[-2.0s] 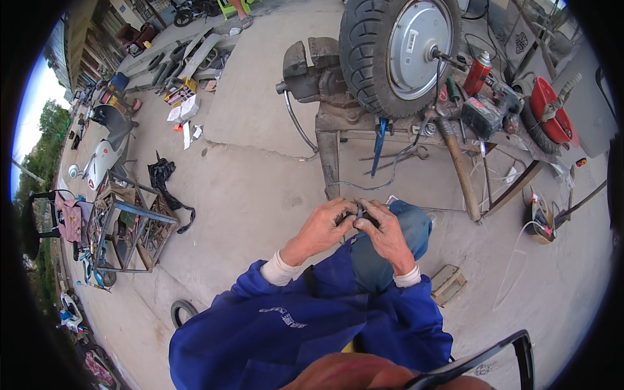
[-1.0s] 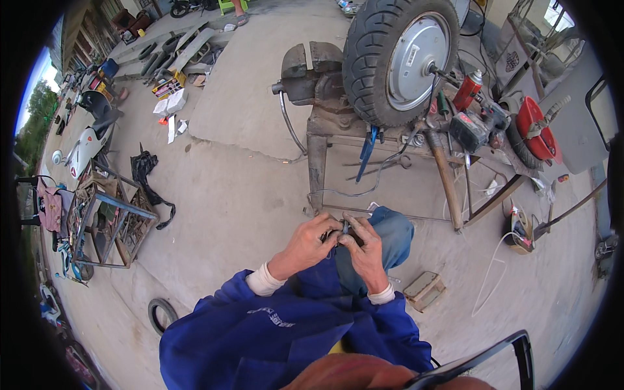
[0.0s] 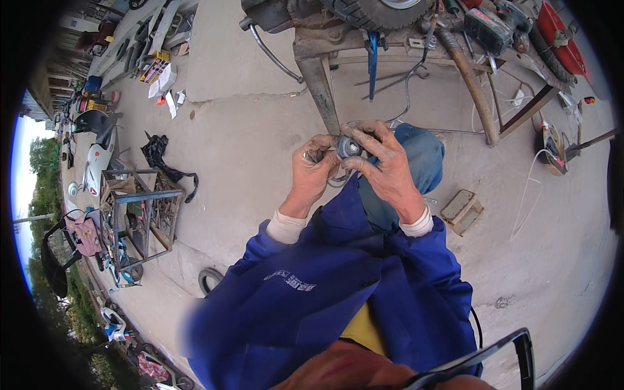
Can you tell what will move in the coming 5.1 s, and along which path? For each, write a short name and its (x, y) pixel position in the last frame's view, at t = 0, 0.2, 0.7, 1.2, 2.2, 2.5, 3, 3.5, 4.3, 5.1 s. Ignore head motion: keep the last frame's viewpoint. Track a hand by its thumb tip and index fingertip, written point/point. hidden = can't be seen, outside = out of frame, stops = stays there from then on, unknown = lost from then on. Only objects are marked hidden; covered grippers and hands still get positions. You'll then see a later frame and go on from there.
small dark and orange ring seal: (347, 147) (342, 150) (349, 142) (349, 140) (356, 152) (365, 144) (360, 126) (350, 113) (347, 117) (349, 127)
black motor cable with wire terminals: (398, 117) (398, 120) (407, 117) (400, 114) (408, 105) (410, 94) (404, 121) (408, 116) stops
left hand: (336, 152)/(335, 144) (333, 151)/(331, 146) (341, 144)/(337, 144) (344, 144)/(340, 141) (361, 158)/(358, 143) (366, 148)/(368, 143) (347, 113)/(353, 112) (339, 118)/(351, 108) (345, 127)/(341, 114) (340, 135)/(338, 116)
right hand: (342, 166)/(341, 127) (338, 168)/(337, 130) (343, 158)/(346, 124) (347, 158)/(351, 130) (382, 129)/(387, 132) (403, 124)/(402, 111) (364, 149)/(366, 133) (368, 137)/(368, 129) (356, 131)/(357, 121) (354, 132)/(355, 122)

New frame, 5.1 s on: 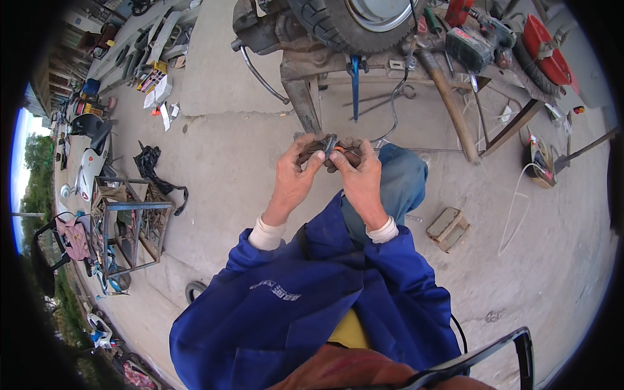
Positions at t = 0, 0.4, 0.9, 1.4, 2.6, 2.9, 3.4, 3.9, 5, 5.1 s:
small dark and orange ring seal: (331, 146) (330, 149) (341, 164) (340, 166) (448, 145) (506, 135) hidden hidden (461, 35) (462, 37)
black motor cable with wire terminals: (386, 134) (385, 130) (378, 136) (326, 203) (496, 376) hidden hidden (506, 171) (510, 156) (510, 156)
left hand: (321, 153)/(320, 135) (326, 159)/(326, 141) (331, 160)/(333, 149) (328, 129)/(331, 119) (414, 224)/(436, 217) (469, 163)/(525, 171) (511, 197)/(529, 175) (442, 64)/(444, 17) (452, 32)/(450, 24) (453, 30)/(450, 24)
right hand: (334, 151)/(336, 142) (333, 150)/(337, 149) (342, 157)/(345, 147) (356, 171)/(351, 158) (564, 270)/(572, 212) unknown

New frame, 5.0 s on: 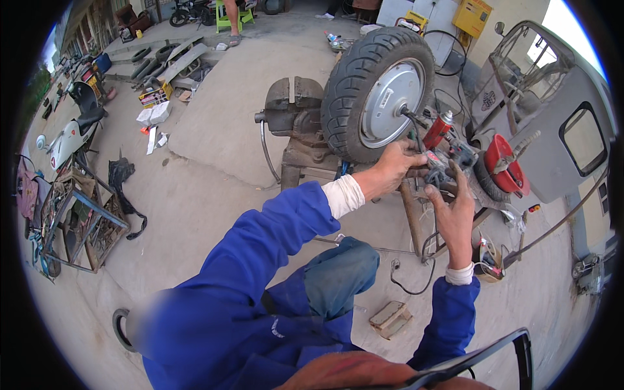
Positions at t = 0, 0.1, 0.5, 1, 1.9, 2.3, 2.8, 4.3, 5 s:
small dark and orange ring seal: (430, 158) (430, 160) (436, 168) (432, 158) (427, 141) stops
left hand: (424, 156)/(424, 148) (425, 155)/(424, 148) (426, 159)/(419, 123) (418, 150)/(425, 122) (420, 145)/(421, 138) (416, 155)/(416, 144) (413, 140)/(416, 130) (416, 139)/(423, 130) (416, 142)/(418, 136)
right hand: (430, 190)/(452, 166) (427, 182)/(444, 159) (429, 178)/(435, 160) (427, 173)/(437, 147) (423, 146)/(427, 134) (423, 145)/(430, 133) (429, 148)/(435, 138) (425, 143)/(434, 132) (425, 148)/(432, 138)

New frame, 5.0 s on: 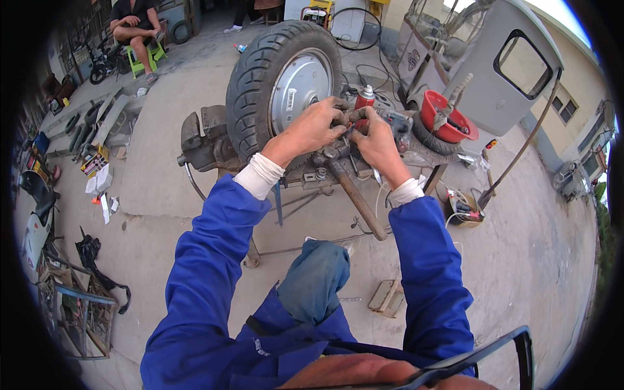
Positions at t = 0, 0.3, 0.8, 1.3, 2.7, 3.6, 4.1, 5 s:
small dark and orange ring seal: (349, 127) (349, 128) (353, 130) (352, 132) (350, 132) (344, 116) (344, 109) (340, 112)
left hand: (340, 131)/(341, 124) (339, 129)/(337, 122) (343, 136)/(345, 128) (343, 136)/(343, 128) (345, 141)/(340, 131) (339, 113)/(335, 108) (341, 107)/(340, 102) (334, 120)/(341, 105)
right hand: (352, 133)/(356, 121) (354, 134)/(357, 118) (355, 136)/(358, 121) (353, 141)/(355, 121) (351, 140)/(352, 122) (347, 131)/(350, 120) (351, 128)/(349, 121) (345, 128)/(344, 111)

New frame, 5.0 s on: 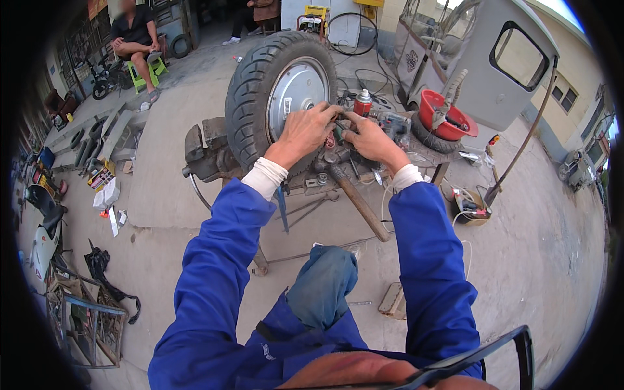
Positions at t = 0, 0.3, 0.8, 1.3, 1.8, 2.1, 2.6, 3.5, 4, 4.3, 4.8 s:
small dark and orange ring seal: (336, 117) (331, 114) (330, 114) (326, 113) stops
left hand: (331, 126)/(337, 111) (327, 120)/(329, 105) (325, 120)/(323, 108) (324, 119)/(316, 110) (323, 120)/(315, 118) (323, 118)/(317, 118) (323, 113)/(316, 116) (320, 124)/(315, 121) (322, 117)/(317, 115) (322, 115)/(318, 113) (323, 111)/(316, 111)
right hand: (342, 133)/(341, 116) (340, 132)/(341, 114) (336, 128)/(338, 116) (334, 115)/(329, 115) (338, 105)/(329, 115) (332, 106)/(329, 112) (329, 106)/(323, 113) (328, 115)/(323, 114) (332, 113)/(326, 113) (329, 110)/(322, 114) (330, 112)/(319, 114)

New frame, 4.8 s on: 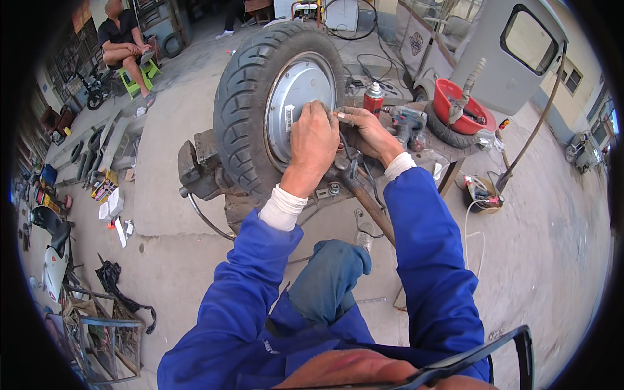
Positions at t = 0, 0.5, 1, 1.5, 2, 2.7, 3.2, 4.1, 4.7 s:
small dark and orange ring seal: (333, 115) (330, 117) (327, 119) (328, 117) (330, 118) (322, 118) (318, 116) stops
left hand: (332, 114)/(324, 114) (332, 110)/(322, 110) (324, 117)/(317, 117) (324, 122)/(318, 124) (327, 130)/(324, 118) (316, 125)/(316, 109) (321, 127)/(306, 110) (312, 121)/(303, 112) (312, 122)/(304, 112)
right hand: (339, 113)/(327, 115) (337, 112)/(327, 114) (320, 124)/(315, 130) (343, 127)/(330, 121) (339, 126)/(345, 117) (338, 125)/(345, 126) (341, 108)/(338, 116) (330, 112)/(332, 116) (350, 113)/(339, 121)

